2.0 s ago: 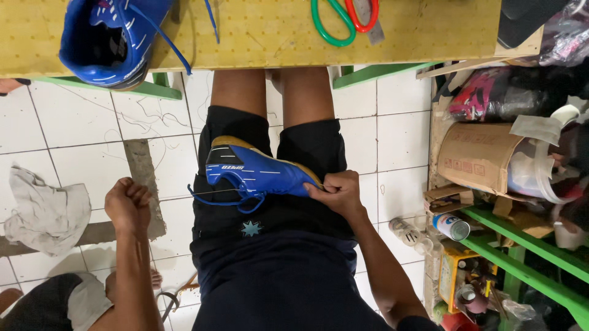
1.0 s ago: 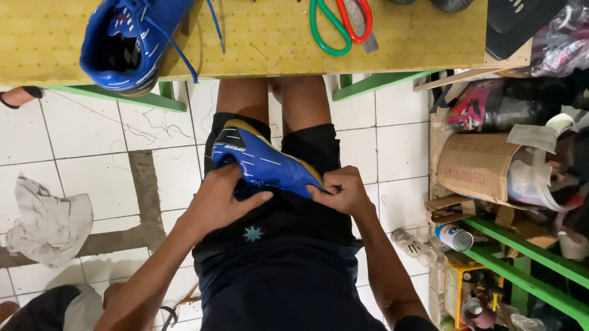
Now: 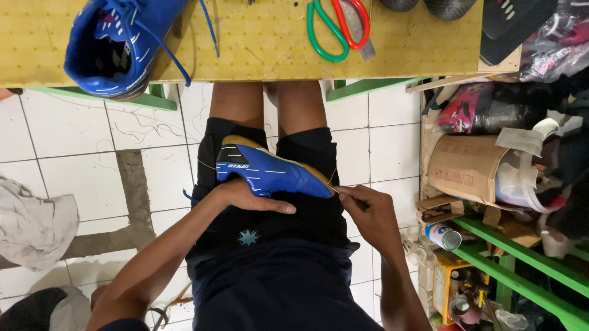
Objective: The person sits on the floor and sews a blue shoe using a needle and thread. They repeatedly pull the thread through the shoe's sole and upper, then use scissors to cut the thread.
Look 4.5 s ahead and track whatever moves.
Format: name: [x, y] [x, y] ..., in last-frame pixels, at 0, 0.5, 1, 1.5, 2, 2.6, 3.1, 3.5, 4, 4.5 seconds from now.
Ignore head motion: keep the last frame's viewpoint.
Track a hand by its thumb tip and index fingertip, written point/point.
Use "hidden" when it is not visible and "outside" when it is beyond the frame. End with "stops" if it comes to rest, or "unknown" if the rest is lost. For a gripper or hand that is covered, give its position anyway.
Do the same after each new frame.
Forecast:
blue sports shoe: [271, 171] [272, 170] [272, 171] [271, 172] [280, 180] [305, 159] [305, 159] [312, 154] [303, 170] [296, 172]
sewing awl: [350, 195] [352, 190] [350, 188] [328, 187] [353, 182] [362, 178] [371, 168] [365, 157] [358, 179] [352, 174]
thin sewing thread: [205, 165] [205, 165] [205, 165] [205, 165] [205, 165] [255, 156] [267, 146] [211, 136] [217, 151] [214, 164]
left hand: [288, 209]/[303, 194] [291, 210]/[298, 193] [284, 211]/[298, 194] [279, 214]/[293, 195] [292, 220]/[298, 194] [242, 157]/[243, 138] [252, 143]/[256, 147] [304, 128]/[289, 144] [309, 192]/[319, 176] [318, 201]/[328, 185]
right hand: [343, 195]/[334, 188] [343, 190]/[334, 184] [343, 190]/[333, 185] [326, 189]/[324, 189] [347, 183]/[351, 191] [354, 182]/[351, 183] [365, 172]/[360, 173] [364, 157]/[358, 151] [355, 179]/[352, 181] [361, 178]/[354, 177]

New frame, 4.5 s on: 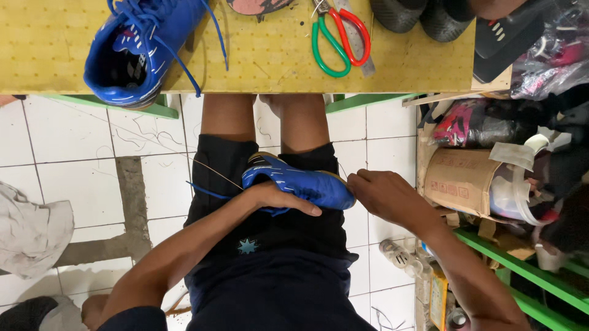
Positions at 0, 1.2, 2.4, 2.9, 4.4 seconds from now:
blue sports shoe: [296, 182] [273, 202] [284, 191] [283, 189] [292, 176]
sewing awl: [351, 185] [369, 183] [374, 187] [371, 176] hidden
thin sewing thread: [217, 173] [348, 183] [351, 179] [346, 175] [218, 190]
left hand: [317, 210]/[327, 196] [246, 237]/[261, 220] [266, 211]/[264, 213] [265, 202]/[266, 206] [152, 196]/[147, 196]
right hand: [359, 188]/[352, 188] [369, 175]/[363, 179] [383, 176]/[371, 168] [357, 175]/[354, 164] [326, 179]/[350, 188]

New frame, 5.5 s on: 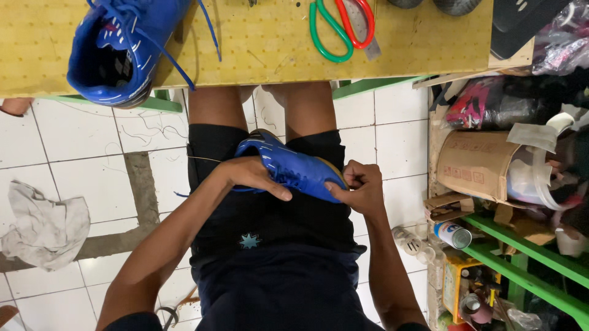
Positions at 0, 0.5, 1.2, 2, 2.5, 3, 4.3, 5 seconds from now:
blue sports shoe: [290, 168] [272, 172] [273, 173] [293, 171] [301, 172] [307, 165] [312, 172] [302, 181]
sewing awl: hidden [372, 170] [356, 176] [366, 167] [371, 169] [373, 164] [371, 169] [358, 183]
thin sewing thread: [204, 159] [204, 159] [204, 159] [204, 159] [204, 159] [254, 163] [204, 161] [209, 173]
left hand: [291, 198]/[302, 181] [293, 209]/[301, 188] [300, 210]/[307, 187] [308, 191]/[313, 172] [290, 202]/[285, 166] [249, 171]/[250, 159] [322, 137]/[311, 165] [313, 206]/[324, 188]
right hand: [326, 183]/[352, 187] [366, 164]/[357, 154] [346, 175]/[340, 173] [358, 174]/[356, 177] [363, 176]/[359, 177] [367, 170]/[361, 173] [365, 171]/[359, 173] [356, 186]/[352, 191]

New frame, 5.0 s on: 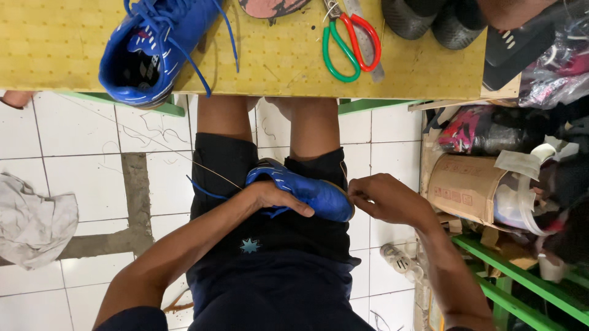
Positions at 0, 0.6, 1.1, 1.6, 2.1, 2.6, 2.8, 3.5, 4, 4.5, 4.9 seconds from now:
blue sports shoe: [302, 190] [299, 186] [289, 195] [282, 204] [278, 194] [271, 191] [264, 189] [275, 183] [275, 185] stops
sewing awl: [357, 195] [358, 190] [351, 203] [345, 215] [351, 202] [345, 194] [339, 196] [340, 191] [340, 192] [354, 202] [357, 200]
thin sewing thread: [216, 175] [217, 178] [342, 169] [207, 193] [199, 194] [203, 195] [197, 193] [211, 195] stops
left hand: [312, 215]/[323, 198] [315, 201]/[322, 189] [299, 211]/[303, 208] [278, 207]/[284, 202] [246, 218]/[234, 241] [227, 206]/[230, 227] [242, 205]/[239, 211] [304, 220]/[316, 200] [297, 223]/[312, 203] [292, 228]/[309, 205] [288, 229]/[304, 207]
right hand: [355, 198]/[351, 202] [360, 188]/[361, 192] [355, 177]/[358, 171] [322, 225]/[327, 210] [323, 205]/[336, 202] [319, 198]/[327, 190] [312, 203]/[321, 192] [315, 197]/[329, 192] [316, 200]/[331, 191] [344, 200]/[339, 190] [349, 197]/[339, 189]

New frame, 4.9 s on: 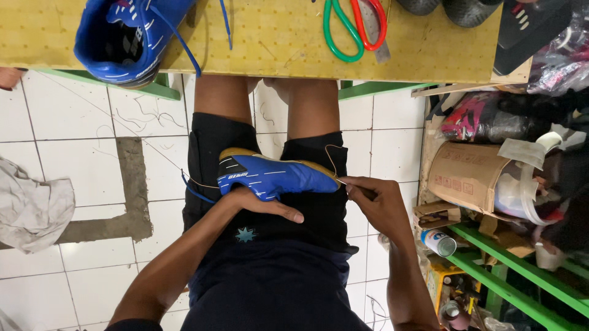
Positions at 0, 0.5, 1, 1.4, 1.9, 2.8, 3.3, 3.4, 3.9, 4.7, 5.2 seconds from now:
blue sports shoe: [274, 176] [272, 176] [275, 188] [288, 169] [300, 146] [304, 148] [302, 162] [296, 166] [283, 176] [268, 184] [275, 176]
sewing awl: [357, 188] [333, 181] [352, 181] [356, 169] [363, 161] [364, 158] [353, 181] [349, 190] [345, 186] [375, 174] [380, 178]
thin sewing thread: [202, 186] [202, 186] [202, 186] [202, 186] [202, 186] [194, 127] [215, 127] [214, 133] [209, 159] [349, 169] [354, 174]
left hand: [285, 217]/[302, 196] [288, 218]/[305, 195] [312, 216]/[294, 197] [300, 202]/[293, 187] [159, 137]/[146, 120] [283, 115]/[280, 121] [309, 173]/[311, 164] [300, 194]/[313, 177] [309, 216]/[322, 200] [284, 207]/[284, 189] [248, 192]/[255, 186]
right hand: [348, 185]/[339, 177] [332, 181]/[335, 186] [344, 182]/[347, 188] [350, 171]/[349, 174] [352, 166]/[352, 170] [357, 165]/[353, 169] [351, 184]/[347, 186] [346, 192]/[345, 192] [342, 189]/[344, 190] [370, 163]/[366, 159] [385, 164]/[376, 163]

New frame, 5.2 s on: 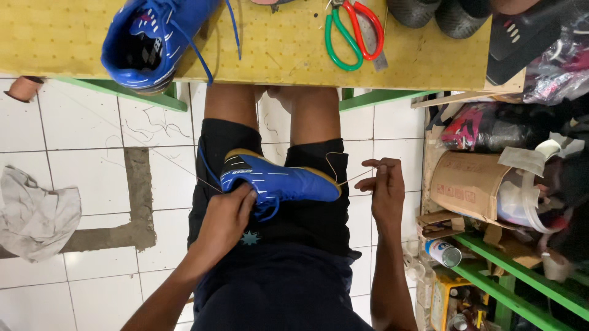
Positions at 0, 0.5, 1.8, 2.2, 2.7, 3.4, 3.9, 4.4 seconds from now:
blue sports shoe: [278, 181] [276, 178] [287, 179] [309, 183] [347, 196] [312, 180] [293, 176] [292, 175]
sewing awl: [380, 180] [366, 202] [367, 178] [434, 207] [432, 207] [397, 183] hidden hidden
thin sewing thread: [355, 177] [341, 185] [345, 187] [388, 196] [224, 176] [214, 163] [240, 189] [218, 190]
left hand: [252, 194]/[259, 189] [262, 193]/[250, 202] [264, 192]/[258, 194] [284, 190]/[280, 191] [326, 200]/[322, 202] [272, 177]/[267, 192] [212, 197]/[211, 215] [170, 180]/[172, 176]
right hand: [385, 167]/[376, 166] [365, 173]/[360, 181] [356, 178]/[354, 185] [454, 187]/[443, 196] [463, 189]/[458, 198] [380, 172]/[385, 163] [340, 173]/[368, 140] [337, 179]/[354, 182]

